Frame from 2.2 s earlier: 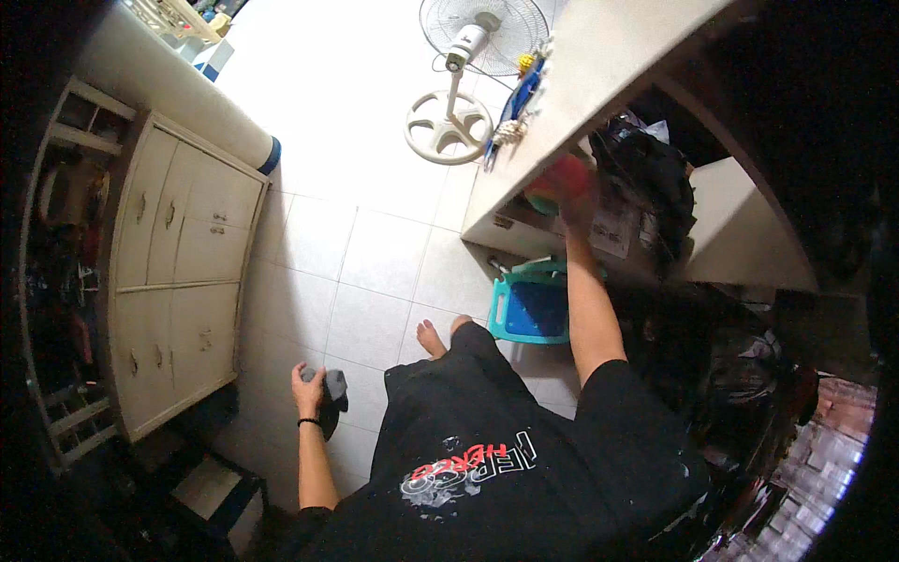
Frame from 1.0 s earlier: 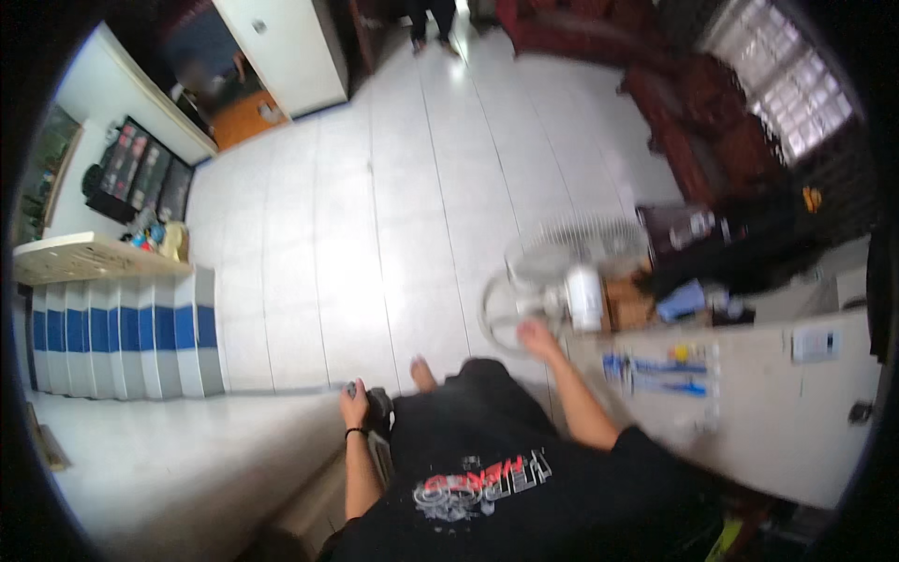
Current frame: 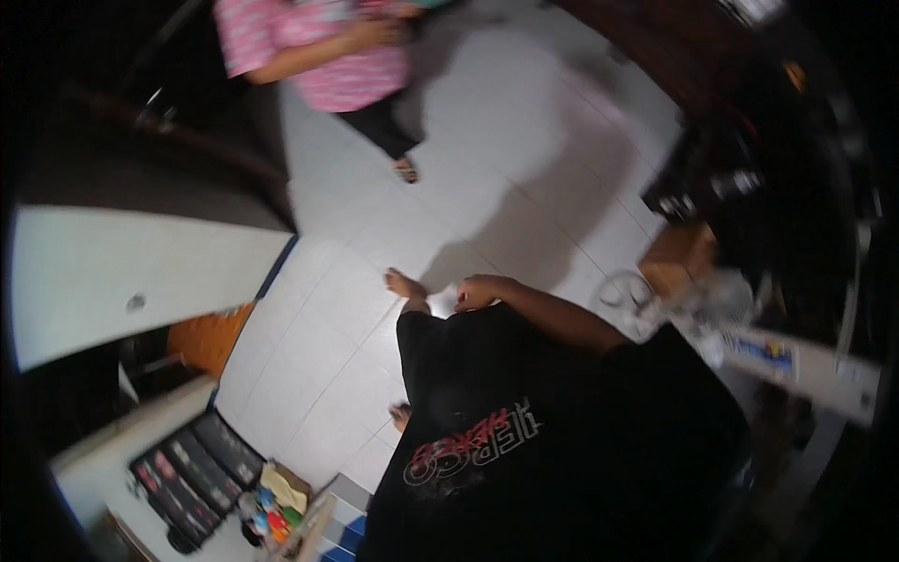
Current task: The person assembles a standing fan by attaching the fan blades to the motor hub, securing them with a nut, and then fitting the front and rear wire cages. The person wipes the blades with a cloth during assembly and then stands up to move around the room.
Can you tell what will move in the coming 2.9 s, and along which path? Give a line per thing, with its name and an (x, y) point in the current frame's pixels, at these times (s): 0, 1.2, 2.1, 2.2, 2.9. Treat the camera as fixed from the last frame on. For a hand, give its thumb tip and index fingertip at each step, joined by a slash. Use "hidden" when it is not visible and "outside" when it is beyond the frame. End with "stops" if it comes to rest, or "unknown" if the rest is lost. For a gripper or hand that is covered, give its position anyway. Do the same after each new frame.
gray cloth: hidden (331, 55) outside outside outside
dark door with glass panel: hidden outside outside outside (219, 11)
left hand: (407, 376)/(413, 384) (272, 26)/(271, 29) outside outside outside
right hand: (459, 312)/(465, 306) (342, 45)/(346, 49) outside outside outside

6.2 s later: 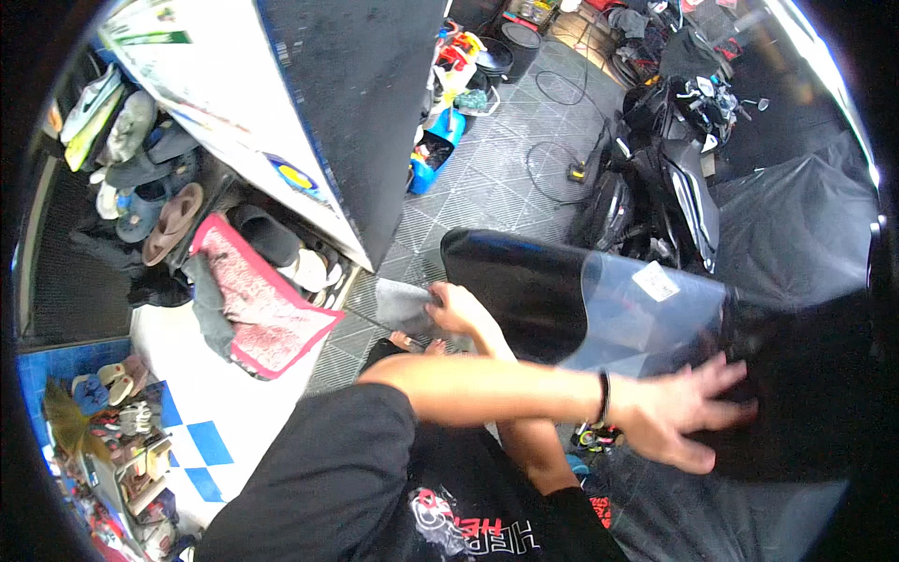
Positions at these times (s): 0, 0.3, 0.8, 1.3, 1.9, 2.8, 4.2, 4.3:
gray cloth: (403, 305) (463, 275) (585, 257) (579, 73) (625, 5) hidden hidden hidden
black tarp curtain with clear strip: (632, 312) (658, 336) (664, 443) (664, 443) (664, 443) (664, 443) (581, 496) (562, 541)
left hand: (689, 438)/(739, 368) (709, 444)/(700, 445) (505, 203)/(500, 206) (572, 73)/(558, 64) (605, 9)/(604, 7) (592, 93)/(592, 97) (764, 447)/(765, 485) (753, 478)/(770, 489)
right hand: (426, 311)/(428, 295) (492, 257)/(495, 253) (594, 260)/(591, 260) (602, 110)/(597, 109) (634, 8)/(633, 7) outside (427, 297)/(419, 308) (397, 322)/(391, 328)

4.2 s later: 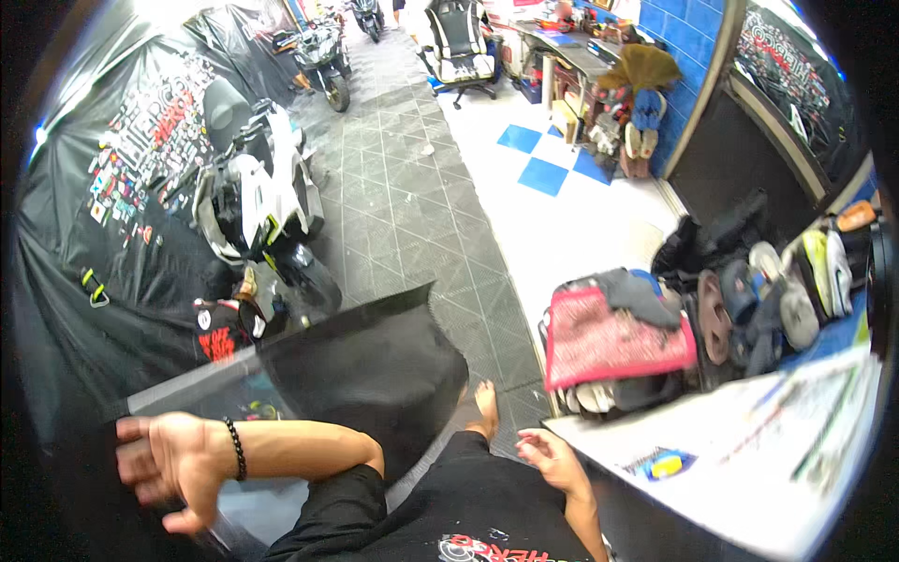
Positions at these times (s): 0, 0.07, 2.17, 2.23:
black tarp curtain with clear strip: (288, 391) (275, 341) hidden hidden
left hand: (158, 504)/(124, 461) (153, 480)/(121, 465) (348, 39)/(347, 39) (350, 32)/(349, 32)
right hand: (513, 449)/(510, 436) (517, 414)/(515, 404) (387, 30)/(388, 32) (398, 35)/(398, 37)

